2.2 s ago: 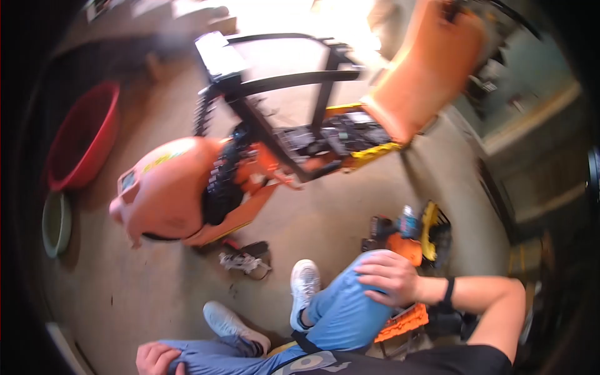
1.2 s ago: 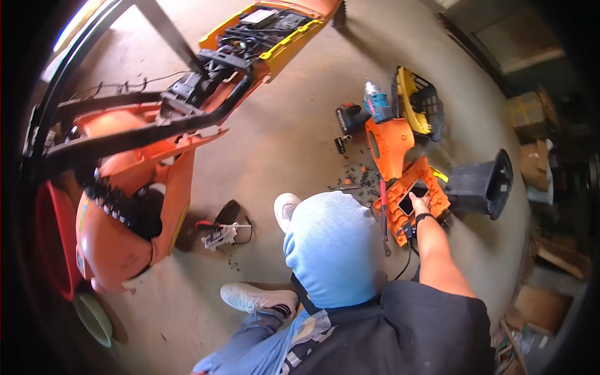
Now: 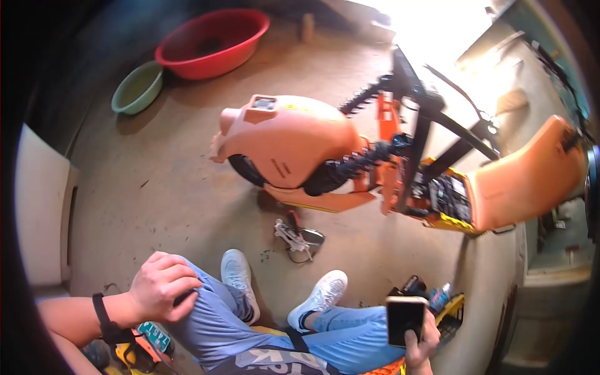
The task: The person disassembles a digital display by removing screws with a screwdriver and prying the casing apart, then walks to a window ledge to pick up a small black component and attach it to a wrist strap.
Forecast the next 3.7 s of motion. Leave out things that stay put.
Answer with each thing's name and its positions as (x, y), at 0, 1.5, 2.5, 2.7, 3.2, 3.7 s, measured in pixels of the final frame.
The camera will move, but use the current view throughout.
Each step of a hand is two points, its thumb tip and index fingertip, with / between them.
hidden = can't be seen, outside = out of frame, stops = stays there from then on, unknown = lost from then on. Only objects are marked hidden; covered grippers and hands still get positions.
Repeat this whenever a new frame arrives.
black smartphone: (406, 321) (483, 330) (355, 238) (228, 268) outside hidden
right hand: (407, 330)/(411, 315) (487, 331)/(478, 332) (376, 223)/(379, 249) (219, 256)/(265, 272) outside unknown

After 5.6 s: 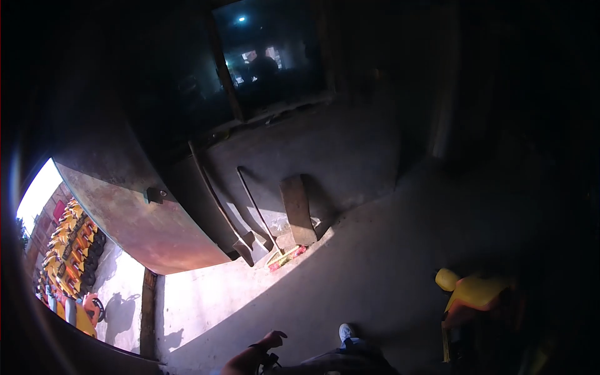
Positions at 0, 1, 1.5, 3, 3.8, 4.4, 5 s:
black smartphone: hidden (367, 206) (302, 103) hidden (304, 108) stops
small black plastic cap: hidden hidden hidden (275, 114) (268, 119) (258, 137) (257, 136)
left hand: (285, 342)/(288, 337) (260, 217)/(262, 221) (288, 243)/(289, 244) (279, 118)/(273, 110) (247, 117)/(243, 121) (244, 115)/(236, 113) (239, 123)/(236, 123)
right hand: (405, 369)/(406, 362) (358, 197)/(360, 202) (307, 98)/(306, 97) (277, 108)/(272, 115) (270, 112)/(266, 116) (257, 137)/(258, 138) (258, 135)/(255, 137)

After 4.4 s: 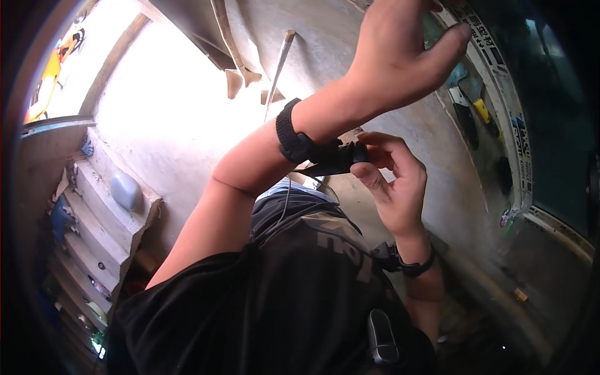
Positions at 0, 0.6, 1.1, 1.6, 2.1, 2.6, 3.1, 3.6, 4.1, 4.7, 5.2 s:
small black plastic cap: (359, 153) (354, 161) (344, 172) (349, 164) (346, 165) (356, 154) hidden hidden hidden hidden hidden
small black plastic cap: hidden hidden hidden hidden hidden hidden hidden (513, 189) (516, 225) (496, 241) (451, 302)
left hand: (463, 29)/outside (407, 1)/outside (388, 23)/(399, 19) outside outside outside (385, 29)/(391, 23) (449, 160)/(450, 155) (510, 228)/(509, 202) (489, 252)/(504, 232) (437, 300)/(461, 307)
right hand: (351, 166)/(362, 138) (358, 172)/(351, 143) (357, 187)/(344, 158) (357, 189)/(358, 151) (335, 186)/(350, 148) (337, 164)/(360, 131) (468, 173)/(482, 161) (509, 178)/(512, 186) (502, 230)/(536, 227) (518, 290)/(545, 273) (529, 292)/(536, 280)

